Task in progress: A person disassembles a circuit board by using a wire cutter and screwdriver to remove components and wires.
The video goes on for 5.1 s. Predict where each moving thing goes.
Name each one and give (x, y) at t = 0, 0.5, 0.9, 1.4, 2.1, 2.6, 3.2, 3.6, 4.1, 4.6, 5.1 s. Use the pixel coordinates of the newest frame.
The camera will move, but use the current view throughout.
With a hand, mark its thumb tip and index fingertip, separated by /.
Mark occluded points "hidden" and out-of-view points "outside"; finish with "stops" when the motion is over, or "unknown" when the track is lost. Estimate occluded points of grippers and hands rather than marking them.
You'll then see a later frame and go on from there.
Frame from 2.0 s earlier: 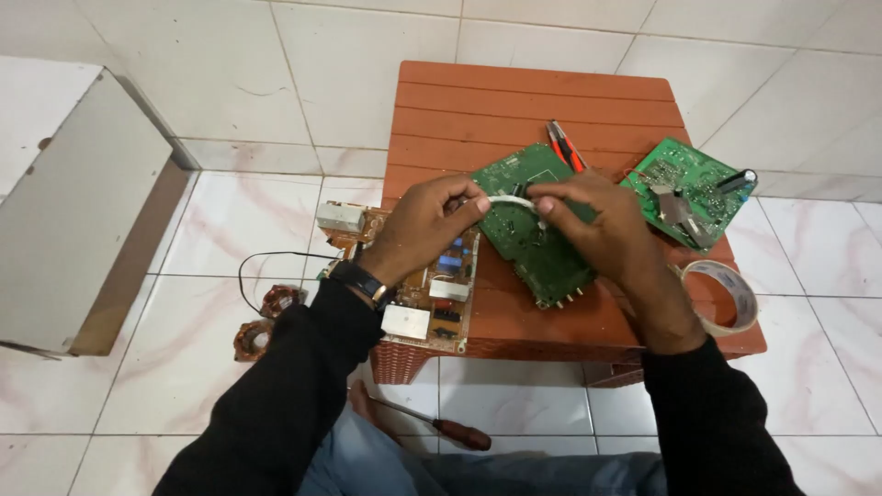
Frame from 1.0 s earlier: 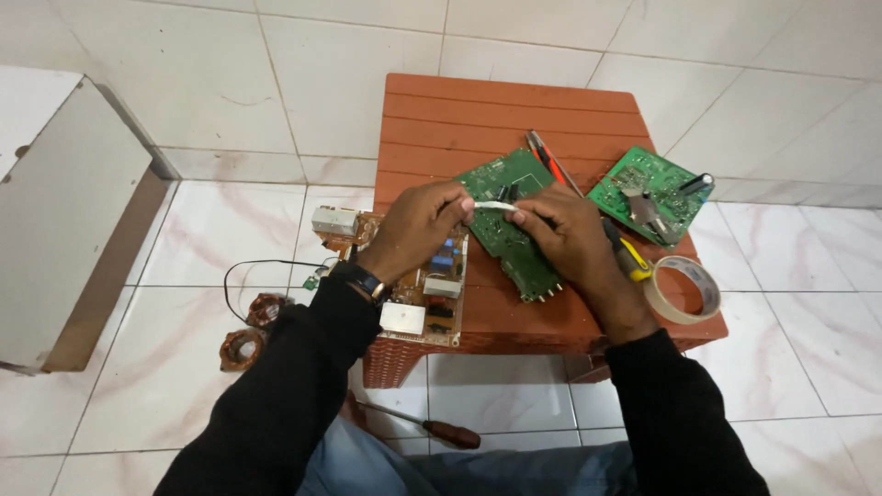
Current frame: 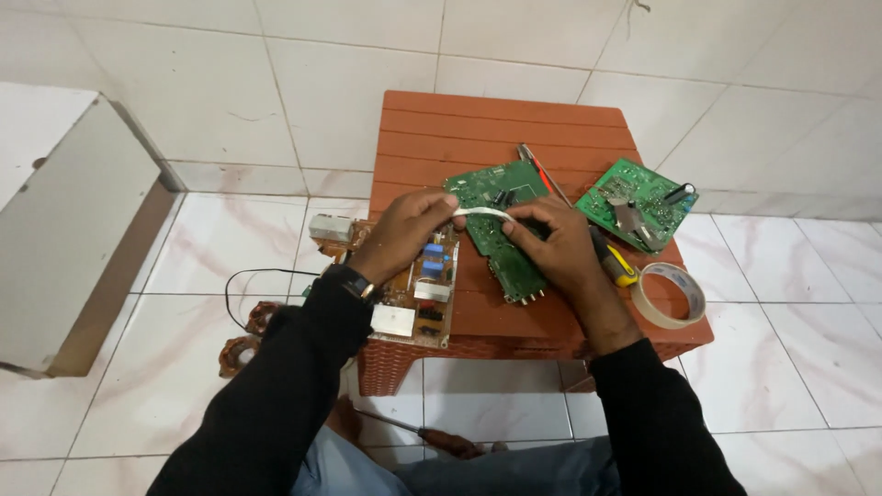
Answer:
white cable: (481, 211) (481, 210) (483, 211) (485, 211) (486, 215) (483, 211) (502, 219) (495, 219) stops
left hand: (455, 200)/(463, 222) (446, 185)/(461, 209) (458, 215)/(459, 207) (470, 218)/(461, 214) (465, 220)/(455, 229) (457, 187)/(463, 212) (500, 220)/(491, 227) (494, 219)/(483, 228) (489, 216)/(481, 230) (491, 223)/(485, 229) (490, 226)/(482, 229)

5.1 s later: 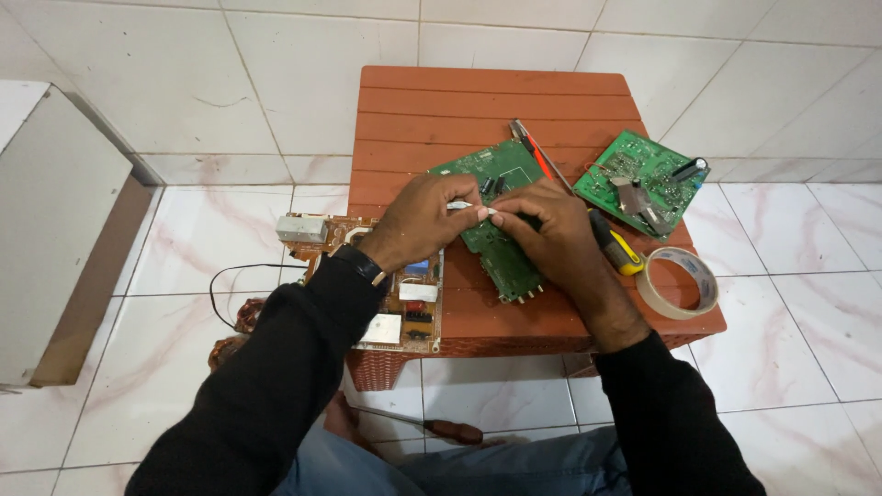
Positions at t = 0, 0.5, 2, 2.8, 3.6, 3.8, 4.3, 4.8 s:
white cable: (487, 209) (476, 202) stops
left hand: (481, 210)/(472, 214) (458, 193)/(460, 189) (455, 207)/(447, 219) (448, 187)/(451, 214) (449, 197)/(443, 216) (450, 192)/(449, 217) (457, 199)/(455, 220) (461, 205)/(454, 219)

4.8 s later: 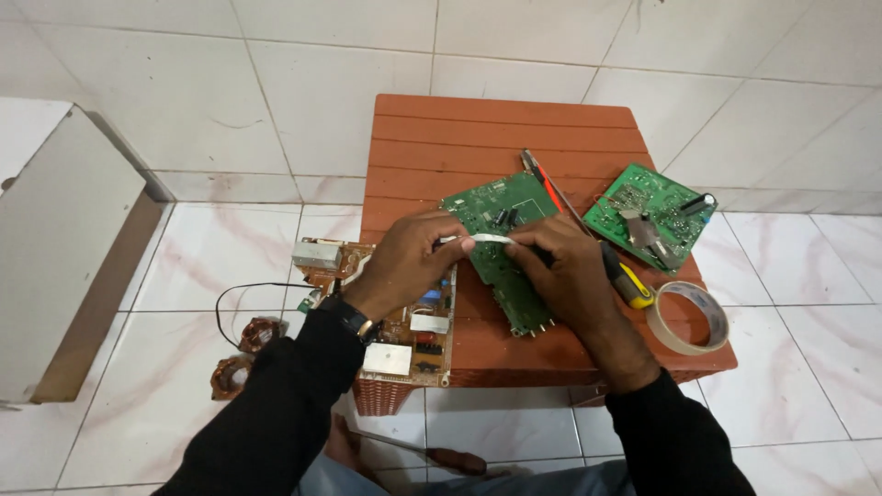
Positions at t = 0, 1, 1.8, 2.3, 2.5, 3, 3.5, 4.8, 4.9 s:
left hand: (473, 241)/(465, 254) (470, 235)/(465, 245) (469, 237)/(464, 246) (471, 240)/(467, 248) (469, 234)/(467, 254) (466, 235)/(465, 256) (456, 211)/(471, 246) (468, 241)/(466, 253) (468, 242)/(468, 250)
right hand: (507, 248)/(506, 245) (509, 251)/(509, 241) (500, 245)/(496, 232) (498, 245)/(491, 227) (502, 240)/(495, 238) stops

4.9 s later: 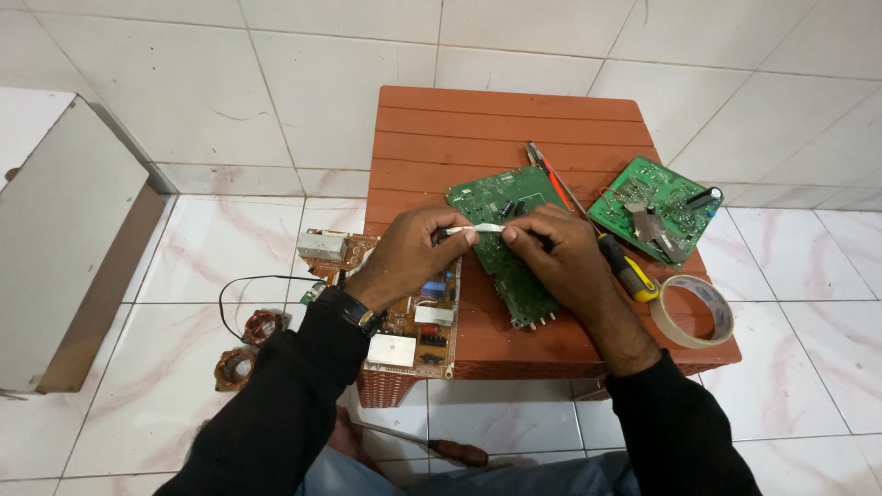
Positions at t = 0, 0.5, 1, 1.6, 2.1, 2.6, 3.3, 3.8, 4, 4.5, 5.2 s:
red utility knife: (554, 180) (554, 180) (554, 180) (554, 180) (554, 180) (520, 159) (531, 145) (552, 144) (556, 134) (558, 204) (534, 240)
left hand: (472, 235)/(471, 244) (472, 236)/(472, 244) (473, 235)/(472, 245) (472, 235)/(471, 245) (463, 237)/(464, 242) (460, 228)/(461, 236) (460, 224)/(457, 237) (457, 222)/(458, 239) (457, 221)/(454, 240) (458, 227)/(460, 236) (456, 229)/(459, 234)
right hand: (507, 235)/(502, 235) (507, 236)/(501, 236) (507, 234)/(502, 234) (510, 230)/(501, 228) (558, 182)/(562, 180) (530, 169)/(549, 174) (530, 158)/(556, 178) (547, 149)/(567, 150) (548, 126)/(573, 122) (568, 176)/(569, 163) (539, 217)/(537, 203)

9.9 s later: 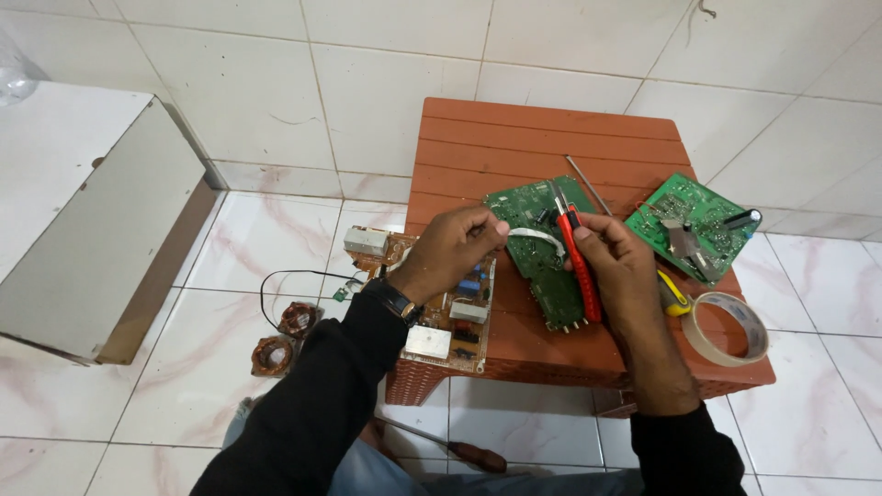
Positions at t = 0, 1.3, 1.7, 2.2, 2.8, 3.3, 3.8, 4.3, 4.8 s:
red utility knife: (576, 254) (579, 254) (580, 256) (579, 254) (580, 254) (579, 252) (578, 251) (599, 252) (581, 254)
left hand: (505, 229)/(498, 244) (506, 243)/(504, 239) (505, 245)/(504, 238) (505, 246)/(504, 239) (509, 249)/(504, 243) (509, 247)/(505, 242) (505, 243)/(501, 240) stops
right hand: (580, 235)/(575, 220) (583, 235)/(578, 222) (583, 237)/(579, 222) (583, 237)/(580, 223) (583, 237)/(580, 221) (584, 235)/(579, 219) (582, 232)/(578, 218) (563, 245)/(583, 211) (549, 261)/(558, 239)

